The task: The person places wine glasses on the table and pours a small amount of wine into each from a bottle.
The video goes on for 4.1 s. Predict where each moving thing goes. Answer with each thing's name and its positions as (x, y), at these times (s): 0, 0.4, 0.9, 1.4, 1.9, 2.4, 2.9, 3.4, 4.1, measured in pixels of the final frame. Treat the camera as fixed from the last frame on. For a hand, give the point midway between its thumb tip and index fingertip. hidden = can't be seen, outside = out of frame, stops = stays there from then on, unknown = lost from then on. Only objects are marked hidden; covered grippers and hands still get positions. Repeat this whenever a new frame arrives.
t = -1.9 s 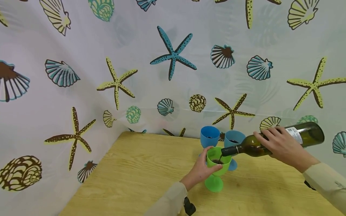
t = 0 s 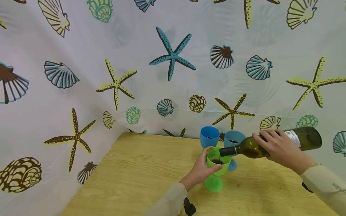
green plastic goblet: (217, 167) (218, 167) (217, 167) (217, 167) (217, 166) (217, 167) (215, 166) (199, 157) hidden
dark green wine bottle: (274, 144) (274, 152) (273, 162) (271, 165) (277, 163) (278, 158) (276, 155) (277, 155) hidden
left hand: (203, 150) (203, 150) (203, 150) (203, 150) (203, 150) (203, 150) (200, 149) (187, 141) unknown
right hand: (241, 142) (243, 148) (242, 154) (245, 156) (254, 152) (257, 146) (257, 143) (258, 143) unknown

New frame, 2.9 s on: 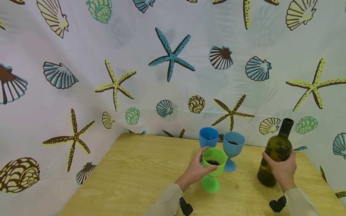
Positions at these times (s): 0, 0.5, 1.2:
green plastic goblet: (214, 167) (198, 158) hidden
left hand: (199, 150) (186, 142) unknown

